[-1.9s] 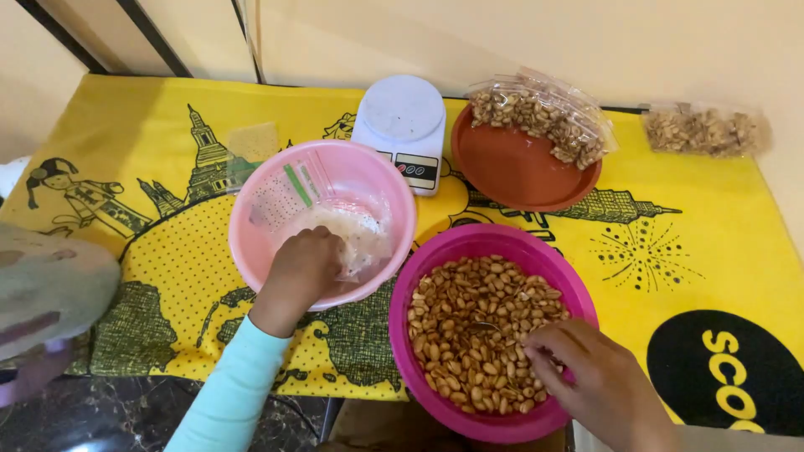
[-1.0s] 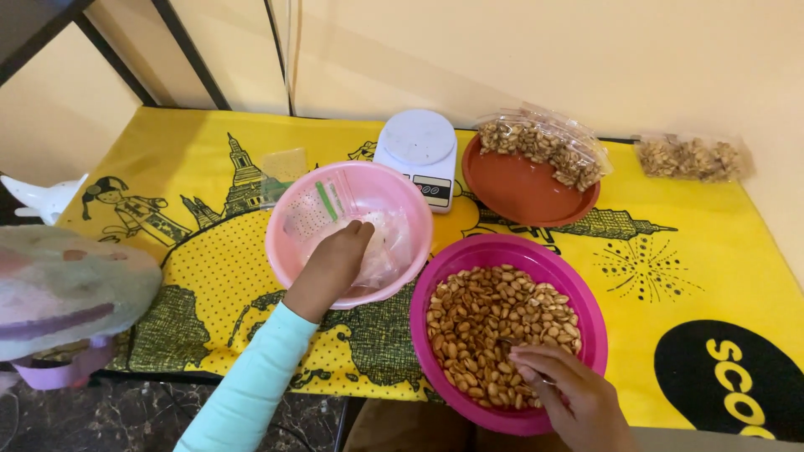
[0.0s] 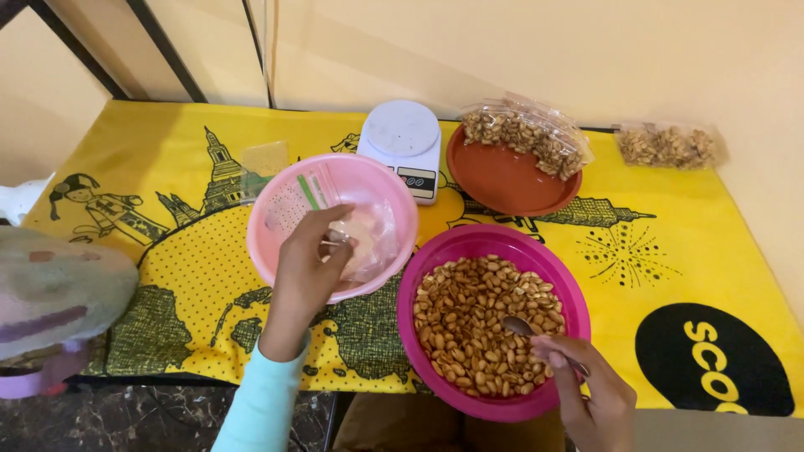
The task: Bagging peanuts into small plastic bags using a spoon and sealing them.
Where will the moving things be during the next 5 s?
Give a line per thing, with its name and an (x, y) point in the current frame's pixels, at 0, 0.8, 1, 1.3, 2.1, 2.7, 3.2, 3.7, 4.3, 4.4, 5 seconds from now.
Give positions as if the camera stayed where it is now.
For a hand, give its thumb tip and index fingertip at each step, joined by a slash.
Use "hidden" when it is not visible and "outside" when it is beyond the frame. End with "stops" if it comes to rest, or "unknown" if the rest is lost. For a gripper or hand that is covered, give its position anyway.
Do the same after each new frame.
metal spoon: (543, 343) (520, 363) (519, 366) (527, 371) (524, 363) (511, 349) (521, 345) (534, 360) (567, 375) (551, 373) (571, 359)
small clear plastic bag: (342, 240) (500, 311) (498, 312) (479, 331) (496, 309) (484, 347) (493, 348) (499, 349) (480, 347) stops
left hand: (347, 242)/(353, 207) (487, 344)/(463, 293) (492, 347)/(462, 303) (498, 349)/(472, 321) (502, 344)/(499, 340) (488, 347)/(473, 337) (492, 353)/(499, 334) (513, 354)/(505, 331) (513, 358)/(486, 314) (515, 360)/(494, 319) (510, 360)/(494, 333)
right hand: (551, 358)/(544, 338) (489, 359)/(506, 337) (488, 367)/(506, 342) (493, 365)/(498, 350) (504, 359)/(512, 347) (500, 350)/(506, 340) (509, 348)/(523, 337) (512, 354)/(522, 339) (610, 409)/(597, 375) (585, 399)/(574, 377) (617, 376)/(605, 370)

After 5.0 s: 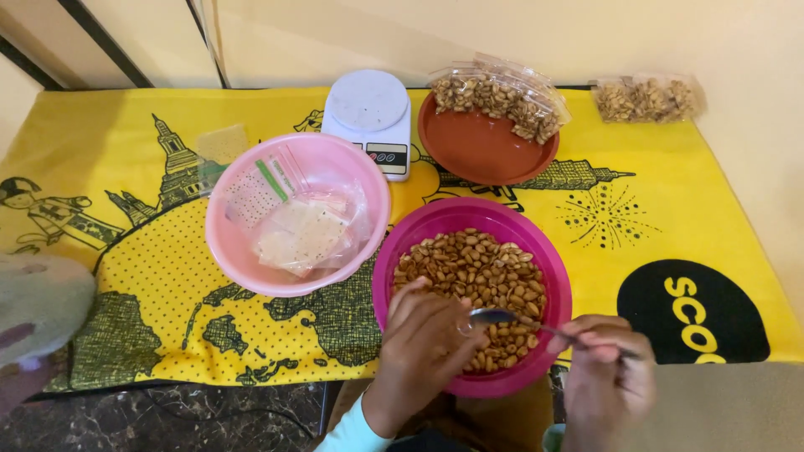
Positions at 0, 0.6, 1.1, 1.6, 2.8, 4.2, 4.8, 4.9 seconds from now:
metal spoon: (548, 330) (498, 300) (536, 317) (500, 323) (493, 298) (528, 274) (509, 282) (515, 282)
small clear plastic bag: (460, 328) (405, 292) (405, 299) (406, 300) (393, 300) (406, 300) (425, 300) (433, 299)
left hand: (486, 337)/(468, 310) (422, 293)/(404, 268) (424, 300)/(406, 278) (424, 298)/(408, 279) (408, 299)/(395, 272) (425, 306)/(400, 271) (447, 308)/(426, 267) (452, 305)/(434, 272)
right hand: (595, 344)/(582, 340) (510, 301)/(500, 285) (548, 327)/(549, 306) (538, 348)/(538, 322) (513, 338)/(504, 311) (553, 291)/(551, 275) (542, 271)/(531, 261) (555, 270)/(545, 260)

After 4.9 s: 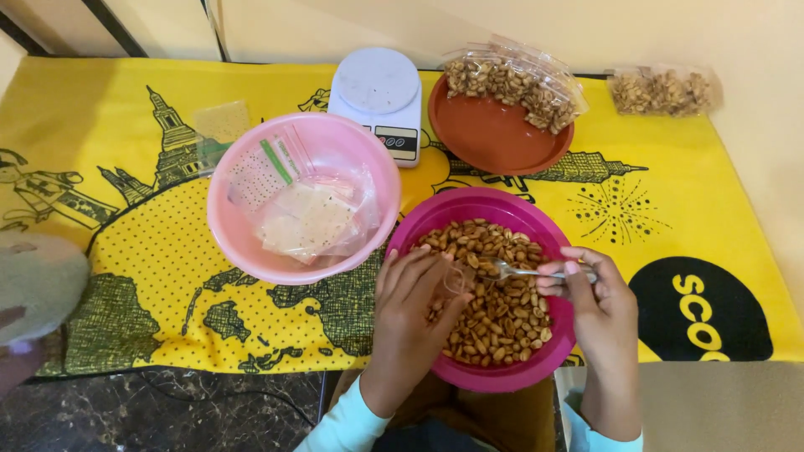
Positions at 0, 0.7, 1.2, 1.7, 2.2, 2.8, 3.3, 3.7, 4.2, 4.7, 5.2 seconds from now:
metal spoon: (528, 272) (519, 300) (499, 277) (539, 276) (496, 312) (509, 313) (499, 324) (547, 293) (486, 287) (536, 285) (501, 318)
small clear plastic bag: (447, 289) (457, 292) (430, 280) (440, 292) (457, 300) (462, 305) (460, 310) (442, 293) (416, 280) (433, 292) (462, 309)
left hand: (466, 295)/(449, 261) (474, 300)/(462, 269) (447, 287)/(423, 253) (465, 301)/(443, 258) (474, 309)/(461, 274) (479, 313)/(463, 277) (483, 320)/(467, 280) (463, 302)/(445, 259) (434, 290)/(398, 246) (457, 301)/(429, 262) (482, 319)/(465, 277)
right hand: (571, 262)/(560, 251) (559, 315)/(534, 302) (515, 277)/(503, 250) (586, 262)/(585, 241) (503, 325)/(493, 297) (543, 336)/(521, 311) (539, 343)/(515, 326) (616, 325)/(596, 301) (518, 278)/(517, 241) (595, 273)/(603, 228) (524, 332)/(512, 277)

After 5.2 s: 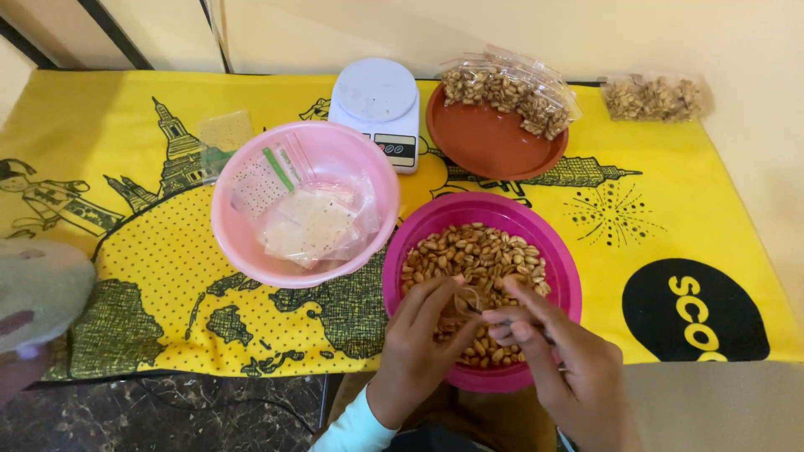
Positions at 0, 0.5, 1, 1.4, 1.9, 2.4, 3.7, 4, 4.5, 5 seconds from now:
metal spoon: (495, 318) (515, 334) (554, 317) (565, 317) (563, 314) (492, 276) (561, 294) (563, 306) (549, 316) (487, 284)
small clear plastic bag: (459, 310) (465, 324) (474, 315) (476, 310) (477, 317) (427, 293) (481, 322) (479, 331) (478, 335) (423, 295)
left hand: (478, 319)/(460, 279) (488, 336)/(468, 293) (477, 339)/(458, 268) (478, 329)/(468, 282) (484, 345)/(479, 305) (379, 271)/(442, 246) (472, 300)/(508, 310) (474, 306)/(515, 316) (471, 304)/(515, 320) (400, 275)/(439, 261)
right hand: (517, 331)/(506, 278) (525, 345)/(502, 321) (607, 328)/(578, 317) (631, 337)/(600, 321) (621, 326)/(594, 309) (515, 279)/(500, 255) (619, 286)/(604, 254) (617, 311)/(599, 273) (603, 325)/(589, 286) (512, 271)/(495, 251)

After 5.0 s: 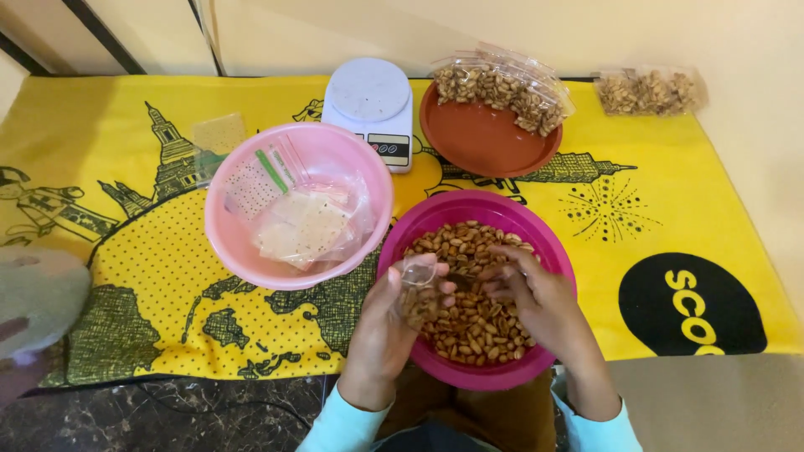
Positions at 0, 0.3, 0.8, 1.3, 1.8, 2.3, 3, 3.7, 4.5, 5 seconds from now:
metal spoon: (484, 281) (492, 279) (554, 266) (536, 295) (530, 298) (510, 244) (485, 276) (548, 278) (548, 301) (554, 304)
small clear plastic bag: (418, 293) (418, 293) (429, 299) (461, 323) (460, 324) (411, 295) (404, 290) (462, 319) (473, 329) (475, 328)
left hand: (394, 273)/(434, 259) (392, 272)/(431, 260) (414, 277)/(452, 269) (451, 295)/(493, 306) (445, 294)/(493, 307) (384, 272)/(431, 266) (379, 265)/(420, 255) (448, 284)/(489, 288) (463, 305)/(499, 318) (490, 339)/(505, 320)
right hand: (508, 268)/(490, 248) (521, 260)/(507, 243) (605, 250)/(597, 228) (589, 296)/(570, 265) (593, 312)/(571, 280) (535, 248)/(526, 223) (509, 256)/(492, 237) (595, 270)/(583, 240) (597, 297)/(583, 260) (615, 312)/(604, 274)

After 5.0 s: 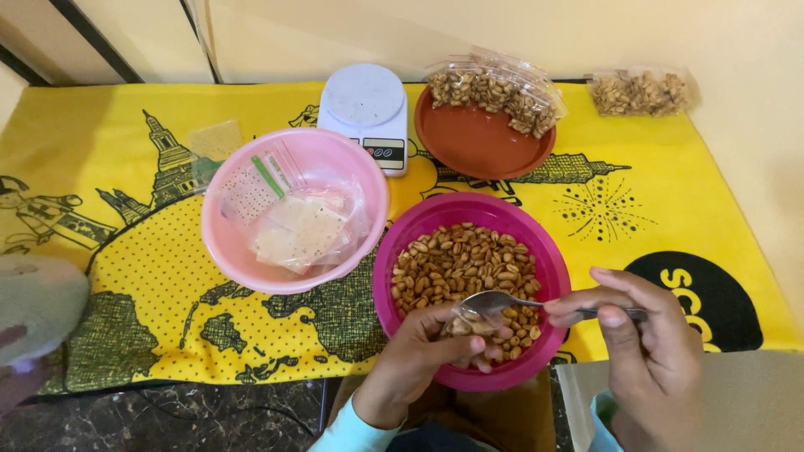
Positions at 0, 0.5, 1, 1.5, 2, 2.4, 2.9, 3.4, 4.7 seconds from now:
metal spoon: (548, 305) (545, 321) (538, 327) (544, 303) (538, 304) (529, 302) (524, 303) (532, 304) (536, 306)
small clear plastic bag: (471, 330) (471, 335) (473, 339) (472, 339) (471, 337) (470, 340) (468, 347) (472, 357) (472, 356)
left hand: (486, 341)/(501, 322) (487, 337)/(502, 326) (492, 337)/(508, 336) (488, 343)/(502, 344) (488, 352)/(494, 302) (483, 350)/(492, 302) (473, 349)/(496, 306) (471, 355)/(507, 313) (472, 348)/(495, 325)
right hand: (608, 312)/(597, 274) (609, 335)/(595, 291) (602, 342)/(590, 299) (594, 279)/(584, 250) (585, 271)/(579, 242) (568, 267)/(558, 244) (561, 260)/(547, 238) (569, 259)/(555, 236) (581, 262)/(572, 237)

